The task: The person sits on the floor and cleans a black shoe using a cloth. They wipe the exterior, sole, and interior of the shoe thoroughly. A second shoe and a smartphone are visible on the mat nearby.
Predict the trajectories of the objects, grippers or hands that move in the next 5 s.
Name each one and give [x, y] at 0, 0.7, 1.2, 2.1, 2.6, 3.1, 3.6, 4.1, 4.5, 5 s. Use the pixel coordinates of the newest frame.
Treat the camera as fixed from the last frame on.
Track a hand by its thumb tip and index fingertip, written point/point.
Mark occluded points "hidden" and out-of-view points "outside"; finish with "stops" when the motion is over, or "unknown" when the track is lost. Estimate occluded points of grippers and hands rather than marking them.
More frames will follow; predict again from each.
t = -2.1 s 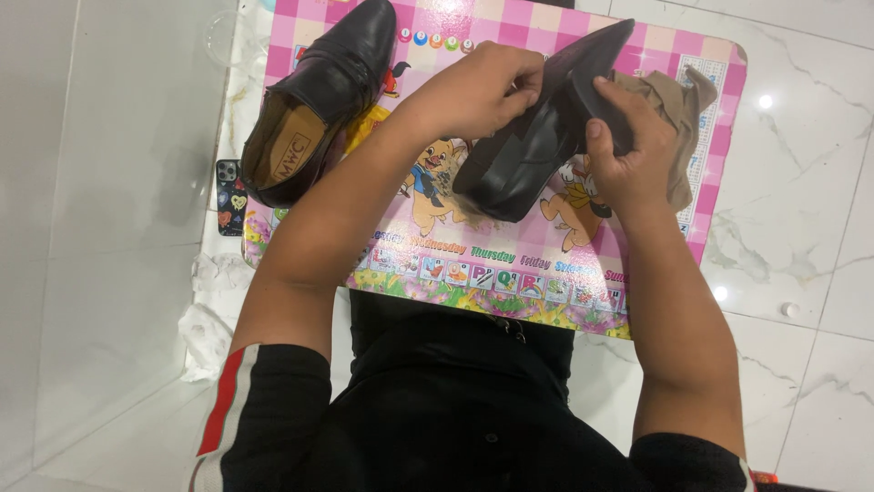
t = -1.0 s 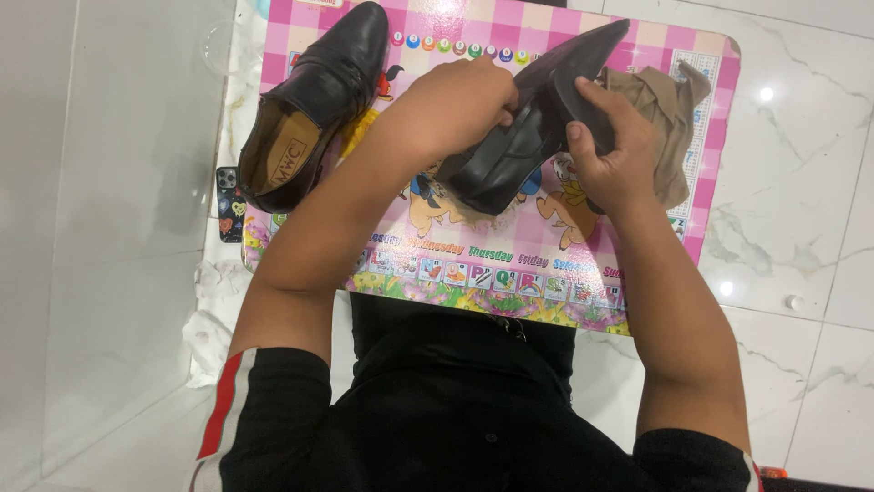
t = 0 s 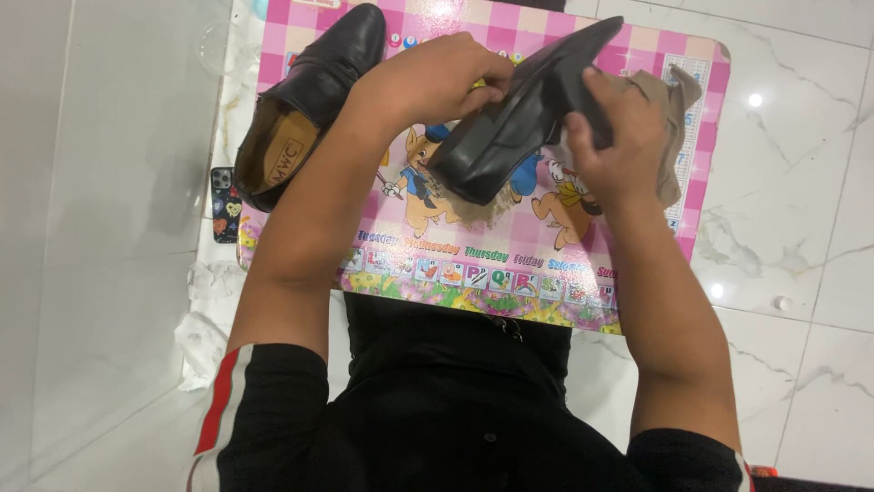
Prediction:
black leather shoe: [516, 112] [523, 104] [519, 110] [526, 114] [521, 111] [528, 113] [540, 112] [527, 118] [534, 126] [539, 124]
black oval shoe brush: [580, 102] [529, 141] [568, 117] [582, 108] [556, 129] [538, 137] [527, 155] [555, 125] [602, 106] [600, 104]
left hand: [487, 95]/[487, 95] [503, 84]/[500, 85] [482, 95]/[484, 98] [502, 101]/[509, 94] [502, 99]/[506, 94] [499, 104]/[511, 96] [507, 105]/[509, 102] [521, 95]/[510, 98] [529, 97]/[504, 105] [517, 102]/[516, 100]
right hand: [575, 117]/[592, 75] [520, 162]/[526, 118] [557, 131]/[572, 90] [570, 123]/[585, 84] [547, 144]/[557, 102] [528, 159]/[536, 114] [514, 179]/[520, 137] [544, 147]/[553, 101] [583, 118]/[604, 73] [582, 117]/[600, 78]

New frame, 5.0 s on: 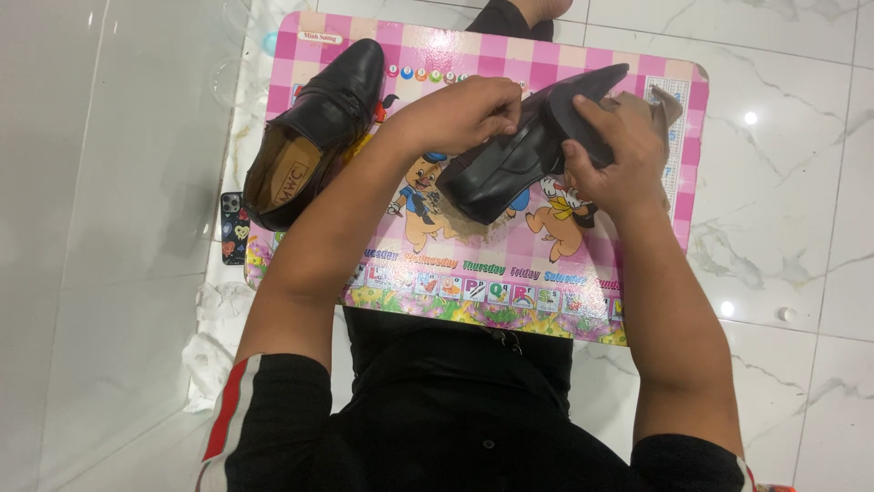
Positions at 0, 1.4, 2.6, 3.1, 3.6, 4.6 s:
black oval shoe brush: [580, 126] [591, 116] [592, 116] [578, 125] [583, 122] [561, 136]
left hand: [506, 128]/[505, 126] [502, 121]/[501, 128] [529, 109]/[487, 140] [510, 109]/[483, 128] [528, 107]/[504, 123] [525, 99]/[501, 131]
right hand: [565, 138]/[578, 102] [576, 129]/[592, 93] [577, 127]/[591, 91] [562, 139]/[580, 99] [571, 132]/[587, 92] [552, 155]/[558, 112]

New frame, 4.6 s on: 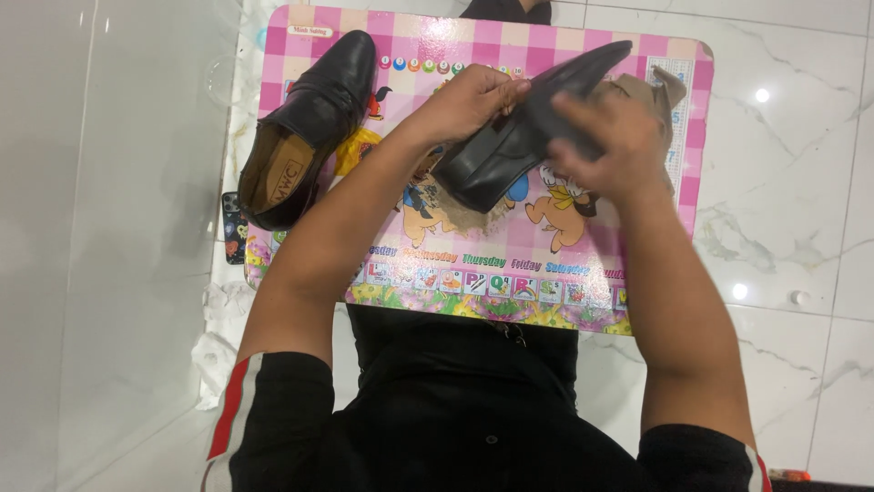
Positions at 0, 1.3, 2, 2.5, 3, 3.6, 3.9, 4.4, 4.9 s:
black leather shoe: [519, 134] [520, 111] [517, 103] [517, 124] [535, 94] [527, 102] [536, 99] [542, 103] [528, 91]
black oval shoe brush: [563, 123] [576, 112] [569, 101] [559, 127] [604, 79] [542, 112] [605, 72] [631, 74] [602, 94]
left hand: [525, 85]/[501, 119] [510, 69]/[496, 103] [499, 62]/[490, 97] [511, 73]/[515, 82] [541, 137]/[491, 58] [502, 150]/[495, 72] [508, 148]/[500, 79] [529, 127]/[539, 94] [499, 149]/[465, 89]
right hand: [554, 143]/[559, 98] [574, 129]/[586, 85] [575, 117]/[586, 72] [544, 144]/[563, 99] [596, 88]/[620, 52] [532, 129]/[552, 84] [599, 81]/[626, 46] [621, 84]/[649, 45] [585, 107]/[608, 70]

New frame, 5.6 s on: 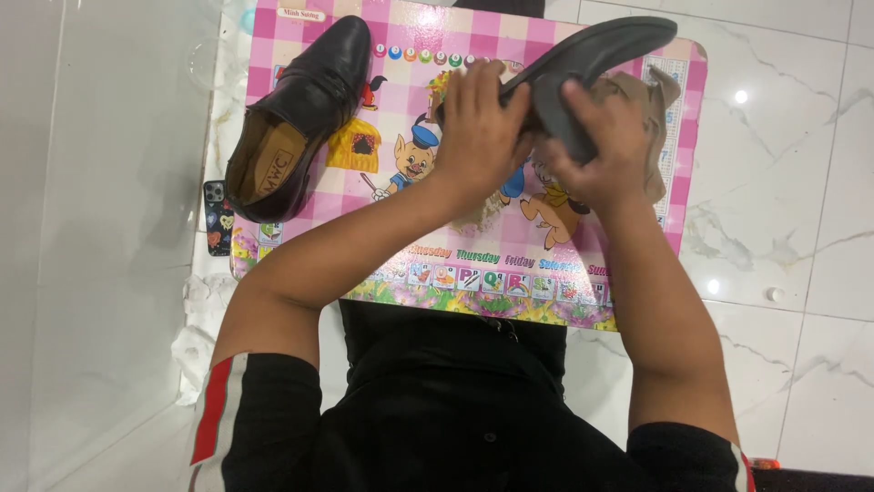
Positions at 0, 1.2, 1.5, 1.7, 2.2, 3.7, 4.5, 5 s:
black leather shoe: [553, 75] [550, 90] [558, 88] [560, 80] [567, 77] [537, 86] [524, 92] [524, 88]
black oval shoe brush: [561, 118] [557, 107] [625, 65] [592, 83] [550, 111] [578, 74] [607, 54] [619, 56]
left hand: [529, 130]/[522, 83] [528, 133]/[506, 66] [527, 126]/[514, 73] [531, 119]/[521, 68] [531, 131]/[518, 73] [503, 82]/[486, 100] [489, 85]/[468, 103] [489, 82]/[468, 100]
right hand: [547, 137]/[569, 84] [548, 120]/[563, 72] [619, 80]/[645, 36] [587, 102]/[602, 52] [536, 133]/[558, 80] [560, 93]/[599, 47] [598, 73]/[631, 31] [598, 81]/[647, 37]

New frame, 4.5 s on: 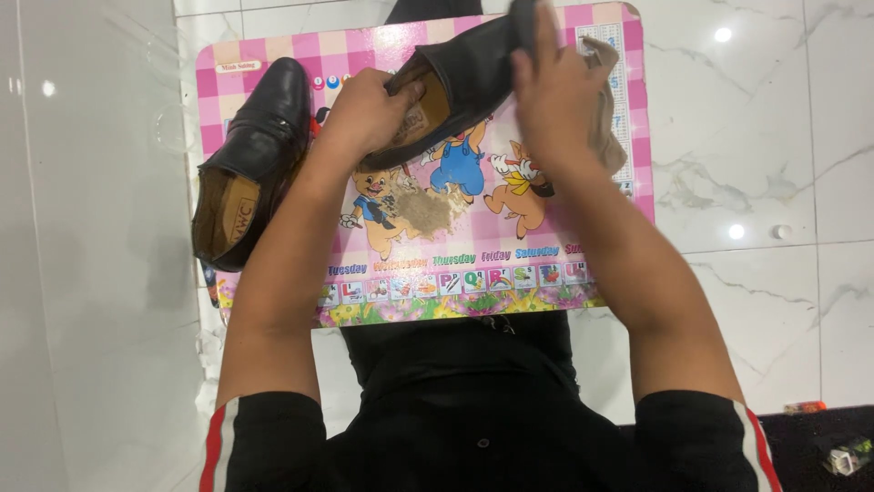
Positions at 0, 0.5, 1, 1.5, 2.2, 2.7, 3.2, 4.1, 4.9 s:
black oval shoe brush: [523, 34] [538, 33] [470, 95] [486, 94] [507, 64] [458, 112] [456, 104] [479, 102] [485, 74]
left hand: [416, 89]/[403, 110] [415, 86]/[402, 107] [413, 86]/[402, 102] [411, 87]/[401, 105] [405, 85]/[400, 98] [406, 83]/[401, 96] [408, 83]/[402, 100] [410, 89]/[410, 110] [417, 89]/[423, 101]
right hand: [519, 55]/[539, 7] [525, 61]/[559, 9] [463, 121]/[491, 63] [476, 120]/[506, 70] [498, 88]/[531, 40] [454, 139]/[474, 89] [461, 138]/[479, 85] [481, 128]/[503, 76] [483, 106]/[482, 43]

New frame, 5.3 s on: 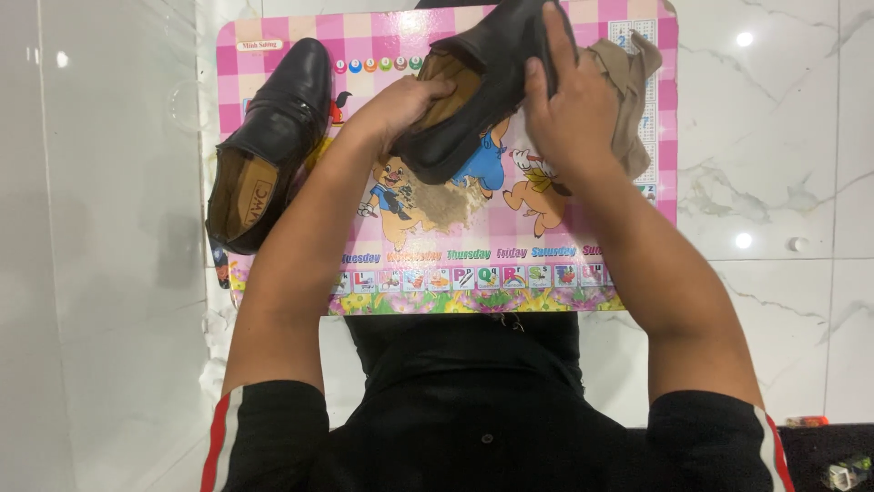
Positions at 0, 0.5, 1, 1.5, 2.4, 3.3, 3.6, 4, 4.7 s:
black leather shoe: [481, 85] [483, 88] [477, 95] [473, 91] [482, 96] [469, 77] [462, 76] [458, 77] [468, 67]
black oval shoe brush: [548, 48] [541, 52] [503, 87] [503, 106] [580, 36] [523, 50] [483, 116] [482, 144] [525, 74]
left hand: [449, 84]/[454, 100] [451, 90]/[454, 106] [450, 96]/[450, 121] [447, 87]/[453, 103] [441, 100]/[447, 124] [439, 86]/[450, 100] [426, 118]/[444, 101] [419, 117]/[441, 99] [442, 86]/[453, 80]
right hand: [535, 61]/[552, 8] [532, 67]/[548, 11] [497, 112]/[507, 53] [493, 128]/[502, 71] [577, 28]/[581, 7] [512, 76]/[525, 21] [481, 141]/[470, 89] [476, 175]/[458, 130] [516, 96]/[524, 43]

